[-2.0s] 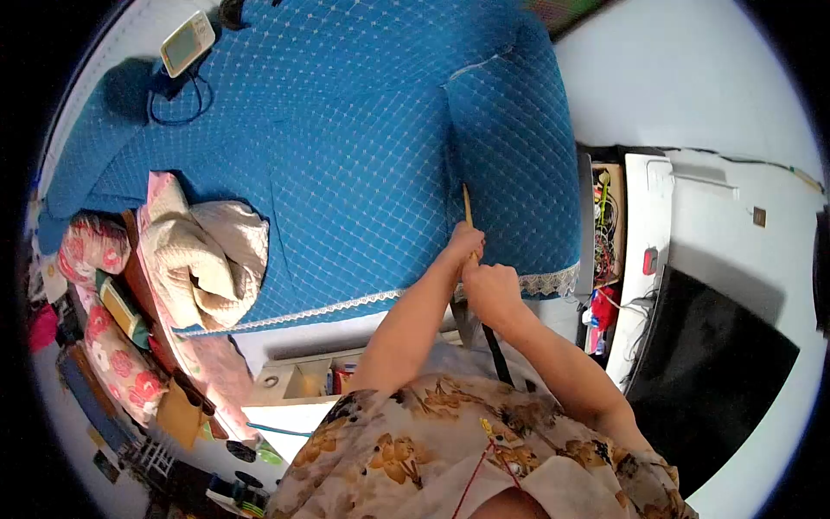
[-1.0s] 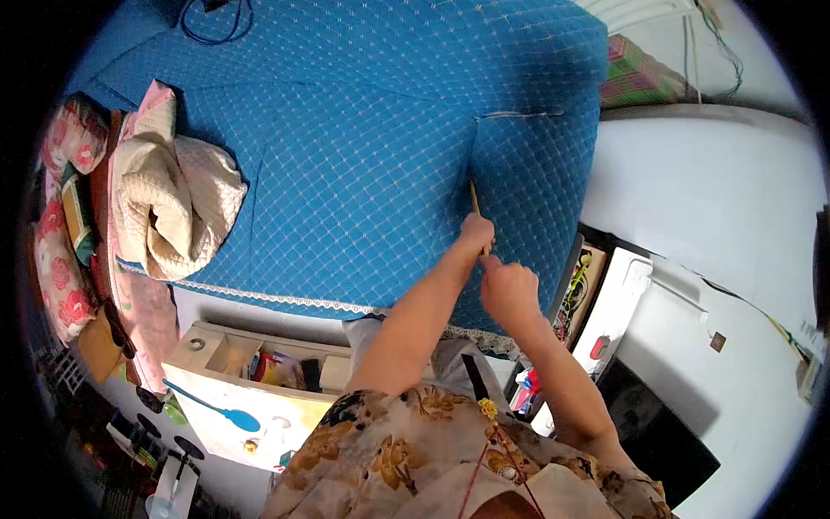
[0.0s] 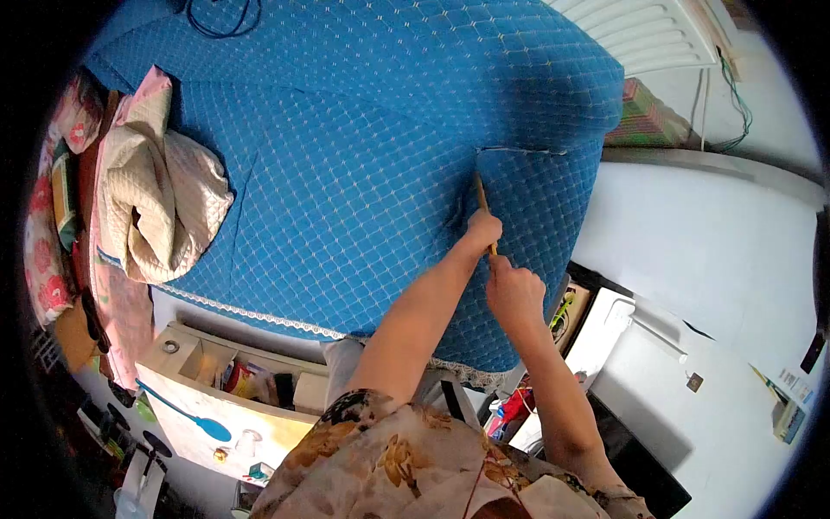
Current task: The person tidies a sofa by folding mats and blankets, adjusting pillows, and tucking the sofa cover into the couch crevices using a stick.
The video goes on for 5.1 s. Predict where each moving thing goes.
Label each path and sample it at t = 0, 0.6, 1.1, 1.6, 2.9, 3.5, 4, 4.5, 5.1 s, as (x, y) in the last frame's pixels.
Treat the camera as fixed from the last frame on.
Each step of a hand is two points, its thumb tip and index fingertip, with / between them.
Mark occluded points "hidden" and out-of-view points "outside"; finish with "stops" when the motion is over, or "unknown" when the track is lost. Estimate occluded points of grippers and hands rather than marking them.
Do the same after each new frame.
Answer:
long flat wooden stick: (489, 226) (477, 196) (475, 246) (464, 226) (462, 280) (458, 269) (455, 305) (454, 308) (453, 299)
left hand: (494, 226)/(491, 230) (483, 202)/(481, 210) (484, 240)/(477, 244) (474, 233)/(470, 240) (470, 270)/(469, 278) (463, 265)/(460, 274) (461, 292)/(462, 301) stops
right hand: (497, 274)/(497, 261) (482, 229)/(480, 218) (487, 296)/(485, 283) (468, 267)/(468, 257) (469, 336)/(466, 323) (466, 314)/(465, 305) (465, 358)/(463, 348) (460, 362)/(459, 350) (460, 342)/(459, 330)

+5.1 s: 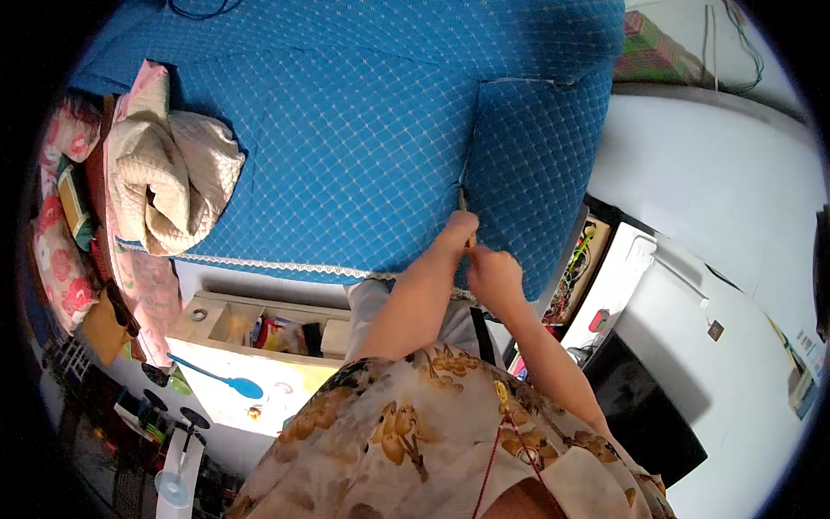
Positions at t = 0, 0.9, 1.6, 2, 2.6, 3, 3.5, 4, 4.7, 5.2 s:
long flat wooden stick: (467, 224) (473, 197) (476, 180) (466, 165) (487, 134) (480, 120) (487, 130) (487, 106) (457, 247) (472, 241)
left hand: (472, 220)/(472, 228) (486, 188)/(480, 196) (490, 172)/(485, 181) (482, 161)/(474, 168) (497, 137)/(495, 147) (491, 129)/(487, 138) (497, 128)/(494, 142) (497, 104)/(493, 111) (476, 229)/(463, 230) (482, 222)/(473, 224)
right hand: (475, 265)/(473, 254) (482, 241)/(481, 229) (482, 230)/(479, 216) (468, 204)/(468, 193) (491, 177)/(490, 167) (478, 148)/(478, 136) (492, 171)/(488, 159) (495, 134)/(493, 126) (468, 313)/(466, 301) (483, 299)/(481, 289)

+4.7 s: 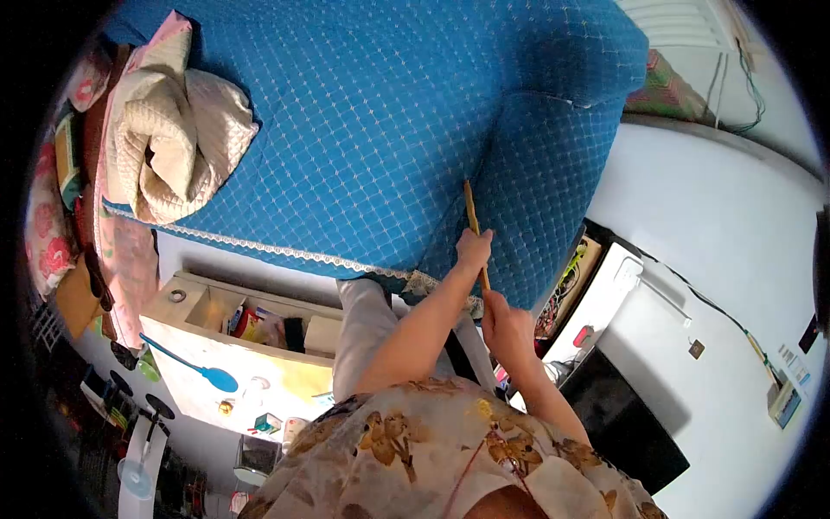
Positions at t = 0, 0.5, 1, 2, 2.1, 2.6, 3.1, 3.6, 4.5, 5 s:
long flat wooden stick: (477, 244) (491, 241) (496, 221) (493, 211) (493, 211) (491, 204) (456, 309) (461, 364) (528, 305) (494, 329)
left hand: (492, 230)/(476, 231) (495, 226)/(484, 227) (494, 216)/(490, 220) (503, 201)/(493, 204) (500, 199)/(495, 203) (496, 203)/(492, 201) (469, 299)/(455, 288) (467, 336)/(465, 344) (324, 396)/(325, 389) (300, 400)/(298, 385)
right hand: (492, 307)/(491, 295) (508, 294)/(507, 284) (521, 246)/(514, 239) (509, 259)/(504, 248) (509, 253)/(504, 242) (506, 240)/(502, 230) (463, 367)/(459, 355) (478, 414)/(471, 406) (544, 369)/(544, 367) (514, 378)/(517, 373)

